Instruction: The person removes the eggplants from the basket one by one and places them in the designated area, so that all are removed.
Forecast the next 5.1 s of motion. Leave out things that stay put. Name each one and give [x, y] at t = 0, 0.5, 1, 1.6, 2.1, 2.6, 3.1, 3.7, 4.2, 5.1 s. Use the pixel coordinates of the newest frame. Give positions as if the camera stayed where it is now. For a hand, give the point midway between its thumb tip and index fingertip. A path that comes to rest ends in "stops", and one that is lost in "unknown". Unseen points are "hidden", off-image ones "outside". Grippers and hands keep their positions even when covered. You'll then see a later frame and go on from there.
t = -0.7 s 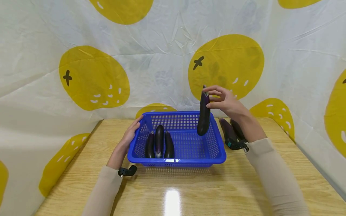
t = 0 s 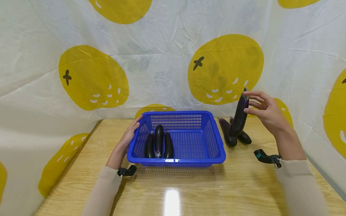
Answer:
dark purple eggplant: [240, 115] [259, 119] [263, 124] [261, 127] [261, 127] [257, 128] [253, 130] stops
right hand: [249, 103] [268, 105] [271, 111] [268, 115] [265, 118] [262, 123] [259, 127] [257, 128] [258, 131] [261, 128]

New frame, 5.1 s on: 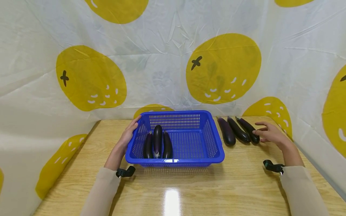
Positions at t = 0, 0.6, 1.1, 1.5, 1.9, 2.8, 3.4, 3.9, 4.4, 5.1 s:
right hand: [259, 127] [260, 119] [253, 114] [245, 113] [232, 110] [188, 103] [171, 115] [169, 127] [169, 135] [168, 136]

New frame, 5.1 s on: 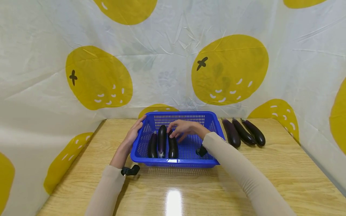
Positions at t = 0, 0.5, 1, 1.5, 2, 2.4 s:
dark purple eggplant: [173, 145] [171, 142] [173, 136] [172, 129] [171, 122] [174, 118]
right hand: [172, 136] [172, 132] [173, 127] [172, 119] [174, 107] [177, 104]

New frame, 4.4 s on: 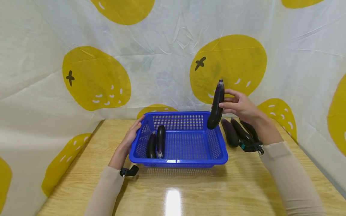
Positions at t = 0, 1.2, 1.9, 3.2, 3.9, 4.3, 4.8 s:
dark purple eggplant: [217, 106] [256, 109] [273, 113] [277, 125] [279, 125] [279, 125] [276, 125]
right hand: [223, 100] [266, 103] [282, 107] [282, 118] [284, 123] [284, 125] [282, 127]

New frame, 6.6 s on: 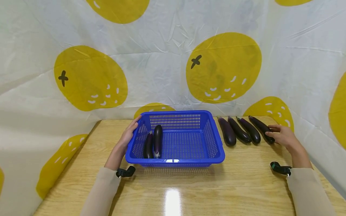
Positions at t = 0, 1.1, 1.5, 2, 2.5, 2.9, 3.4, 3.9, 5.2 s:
right hand: [273, 129] [272, 131] [272, 130] [273, 128] [276, 124] [271, 119] [260, 112] [249, 112] [203, 107]

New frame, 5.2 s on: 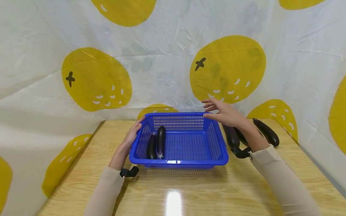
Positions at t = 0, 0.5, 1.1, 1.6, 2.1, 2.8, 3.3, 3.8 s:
dark purple eggplant: [161, 142] [161, 142] [161, 142] [161, 142] [161, 142] [161, 142] [161, 140] [160, 135]
right hand: [207, 109] [189, 109] [173, 117] [167, 123] [163, 129] [162, 132] [161, 129] [160, 123]

